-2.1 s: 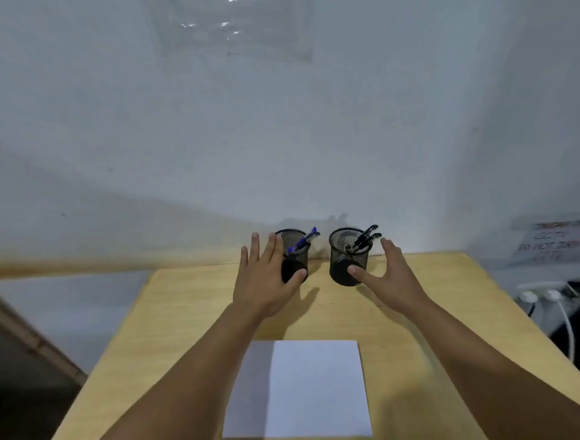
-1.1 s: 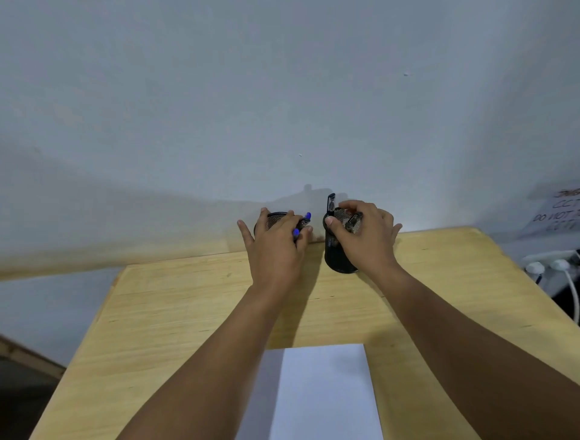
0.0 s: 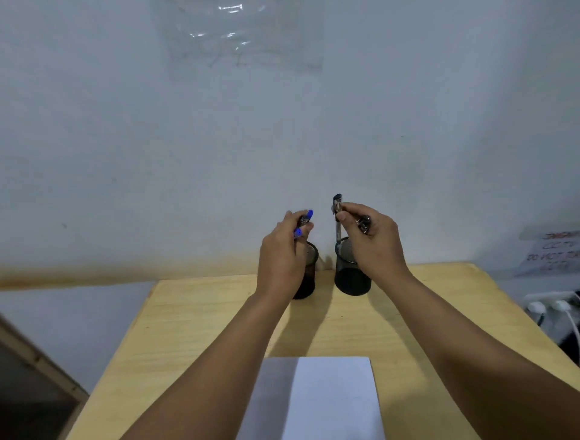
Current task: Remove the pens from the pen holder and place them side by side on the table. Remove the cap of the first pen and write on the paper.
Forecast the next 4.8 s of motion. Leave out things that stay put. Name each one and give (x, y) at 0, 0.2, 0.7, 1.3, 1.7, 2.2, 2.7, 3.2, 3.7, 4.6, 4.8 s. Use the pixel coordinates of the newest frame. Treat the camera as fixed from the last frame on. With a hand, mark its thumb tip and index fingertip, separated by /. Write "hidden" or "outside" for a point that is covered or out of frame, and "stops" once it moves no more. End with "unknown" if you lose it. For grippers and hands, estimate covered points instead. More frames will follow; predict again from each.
bunch of blue and black pens: (303, 224) (274, 227) (164, 362) (168, 404) (171, 397) (176, 390) stops
black gel pen: hidden hidden (223, 356) (211, 386) (226, 386) (223, 367) (278, 328) (338, 343) (345, 357) (337, 339) (344, 330)
black gel pen: hidden hidden (210, 337) (205, 374) (210, 367) stops
black gel pen: hidden hidden hidden (202, 394) (201, 378) stops
clear pen cap with black clip: hidden hidden hidden hidden hidden hidden (236, 336) (219, 342) (253, 350) (258, 357) (258, 357)
white sheet of paper: (311, 406) (311, 406) (311, 406) (311, 406) (311, 406) (311, 406) (311, 406) (311, 406) (315, 414) (328, 408) (330, 400)
left hand: (305, 222)/(308, 213) (279, 222)/(282, 214) (194, 307)/(193, 324) (197, 334)/(186, 360) (191, 346)/(183, 338) (183, 349)/(183, 327) (238, 345)/(244, 338) (223, 353)/(231, 354) (241, 356)/(243, 369) outside/(274, 379) (288, 437)/(275, 377)
right hand: (341, 212)/(335, 206) (310, 215)/(303, 211) (209, 315)/(211, 327) (200, 349)/(215, 350) (236, 360)/(214, 370) (228, 360)/(220, 359) (266, 334)/(271, 334) (311, 339)/(307, 337) (323, 347)/(317, 350) (313, 333)/(314, 339) (323, 322)/(320, 325)

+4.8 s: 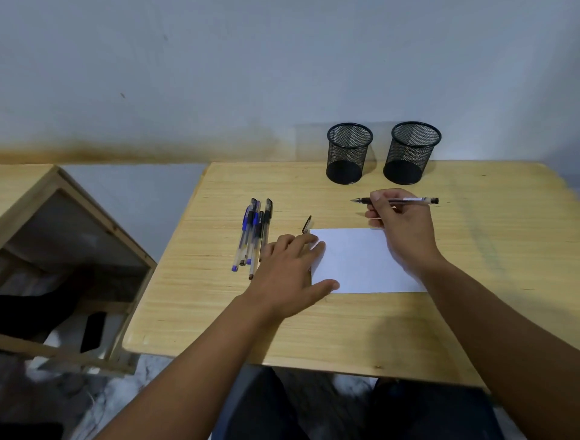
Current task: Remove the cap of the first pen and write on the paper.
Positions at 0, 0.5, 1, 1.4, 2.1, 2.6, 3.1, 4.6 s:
black gel pen: (395, 201) (360, 211) (354, 214) (348, 219) (348, 218) (350, 218) (351, 216) (363, 216)
left hand: (334, 278)/(322, 239) (338, 278)/(322, 243) (329, 281)/(317, 249) stops
right hand: (374, 193)/(372, 196) (333, 217)/(336, 215) (329, 222)/(330, 223) (322, 226)/(327, 224) (323, 226)/(327, 225) (324, 226)/(329, 225) (326, 224)/(331, 224) (335, 219)/(339, 220)

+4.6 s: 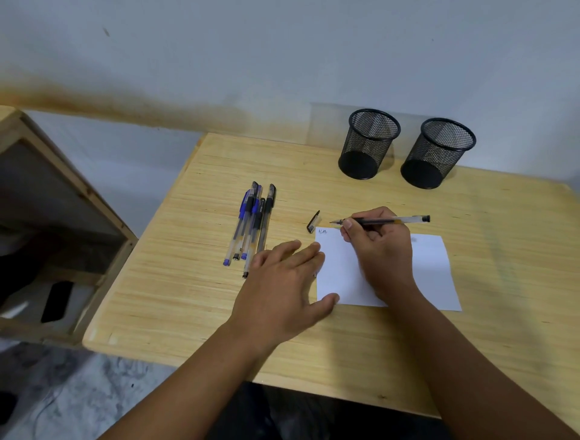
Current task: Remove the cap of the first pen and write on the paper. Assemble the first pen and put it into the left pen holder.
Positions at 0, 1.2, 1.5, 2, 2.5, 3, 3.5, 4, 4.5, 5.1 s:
black gel pen: (381, 220) (418, 238) (427, 229) (432, 208) (411, 212) (414, 223) (424, 211) (419, 139) (387, 134) (377, 139)
clear pen cap with black clip: (314, 221) (313, 219) (313, 216) (322, 203) (325, 220) (350, 223) (362, 224) (421, 188) hidden hidden
left hand: (335, 293)/(322, 253) (309, 222)/(309, 205) (316, 216)/(310, 225) (312, 208)/(318, 209) (329, 220)/(337, 216) (337, 223)/(344, 217) (351, 225)/(357, 218) (364, 178)/(354, 169) (379, 152)/(343, 124) (370, 150)/(345, 132)
right hand: (349, 220)/(352, 221) (381, 234)/(385, 234) (389, 226)/(392, 226) (390, 207)/(395, 207) (372, 217)/(375, 210) (372, 228)/(378, 218) (381, 220)/(385, 211) (410, 158)/(426, 142) (398, 125)/(398, 130) (386, 121)/(386, 116)

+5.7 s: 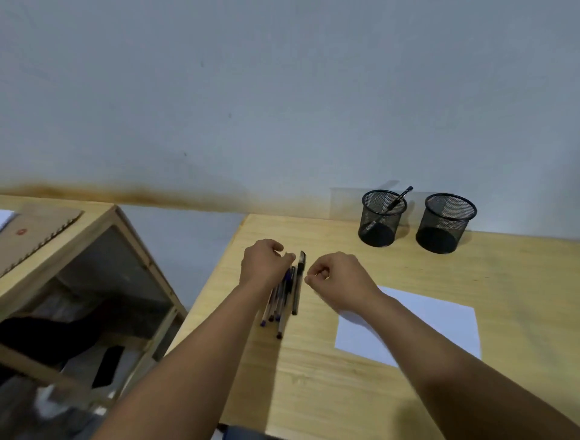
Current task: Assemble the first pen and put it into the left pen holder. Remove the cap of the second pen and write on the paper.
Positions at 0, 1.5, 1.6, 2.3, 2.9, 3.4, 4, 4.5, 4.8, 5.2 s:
black gel pen: (298, 283) (311, 286) (325, 292) (357, 281) (405, 319) (410, 316) (421, 280) (414, 278) (397, 279) (395, 279)
clear pen cap with black clip: hidden (307, 248) (317, 252) (346, 276) (331, 270) (338, 282) stops
left hand: (293, 251)/(281, 246) (313, 253)/(309, 267) (322, 255)/(317, 268) (343, 273)/(346, 274) (335, 268)/(335, 257) (353, 314)/(353, 284) (366, 335)/(353, 299) stops
right hand: (307, 276)/(307, 281) (309, 284)/(312, 278) (324, 292)/(323, 284) (353, 282)/(352, 286) (387, 292)/(383, 276) (404, 307)/(401, 282) (400, 270)/(401, 265) (383, 281)/(384, 272) (369, 285)/(373, 286) (371, 281)/(371, 285)

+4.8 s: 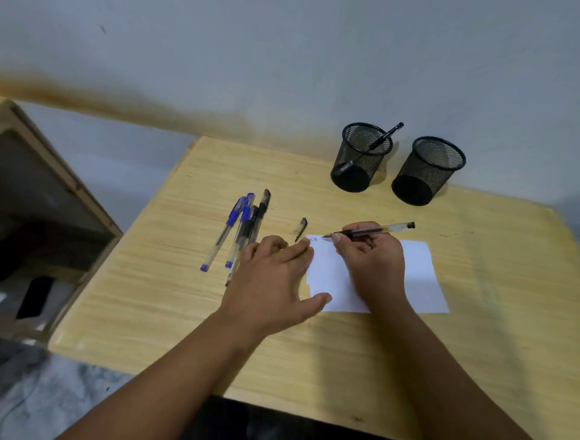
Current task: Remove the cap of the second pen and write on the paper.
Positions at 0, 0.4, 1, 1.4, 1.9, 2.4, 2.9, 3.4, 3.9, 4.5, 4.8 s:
black gel pen: (370, 230) (368, 231) (365, 231) (368, 230) (368, 230) (368, 229) (371, 230) (371, 229) (408, 229) (431, 249) (448, 265)
clear pen cap with black clip: (301, 229) (301, 229) (301, 229) (301, 229) (301, 229) (301, 229) (301, 229) (301, 229) (301, 229) (300, 219) (301, 215)
left hand: (328, 293)/(312, 250) (326, 293)/(311, 249) (326, 292)/(311, 251) (328, 292)/(311, 250) (327, 292)/(311, 252) (327, 291)/(312, 250) (327, 292)/(311, 249) (327, 292)/(311, 249) (329, 293)/(314, 253) (307, 219)/(303, 206) (302, 215)/(305, 215)
right hand: (336, 234)/(340, 235) (338, 230)/(337, 234) (334, 231)/(335, 233) (337, 230)/(337, 233) (337, 233)/(340, 237) (337, 232)/(341, 236) (339, 232)/(343, 235) (340, 234)/(346, 238) (372, 226)/(377, 230) (383, 243)/(386, 245) (398, 258)/(404, 261)

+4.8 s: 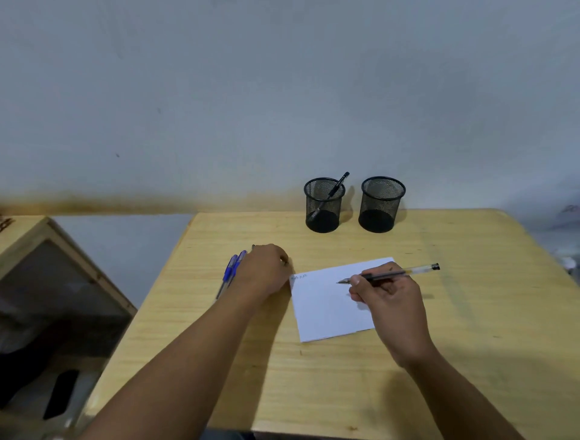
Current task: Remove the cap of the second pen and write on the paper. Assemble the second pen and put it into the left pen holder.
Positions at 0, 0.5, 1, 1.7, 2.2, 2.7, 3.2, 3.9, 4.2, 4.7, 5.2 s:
black gel pen: (390, 274) (404, 265) (377, 262) (371, 271) (353, 208) (350, 191) (330, 199) (329, 193) stops
black gel pen: (249, 265) (249, 265) (249, 265) (249, 265) (249, 265) (249, 265) (249, 265) (249, 265) (246, 276) (256, 263) (299, 291)
clear pen cap with black clip: (284, 260) (294, 249) (308, 264) (322, 273) (356, 242) hidden hidden hidden hidden hidden hidden
left hand: (284, 260)/(287, 260) (286, 250)/(285, 250) (299, 270)/(297, 264) (314, 278)/(313, 271) (330, 248)/(327, 248) (334, 219)/(311, 203) (330, 215)/(310, 202) (263, 247)/(258, 246) (251, 273)/(249, 275) (258, 261)/(257, 272) (277, 250)/(282, 256)
right hand: (356, 278)/(361, 279) (363, 267)/(367, 264) (337, 266)/(341, 263) (331, 276)/(334, 270) (352, 224)/(357, 220) (363, 185)/(358, 188) (332, 193)/(333, 193) (283, 253)/(280, 253) (261, 282)/(260, 293) (271, 267)/(267, 263) (301, 296)/(300, 290)

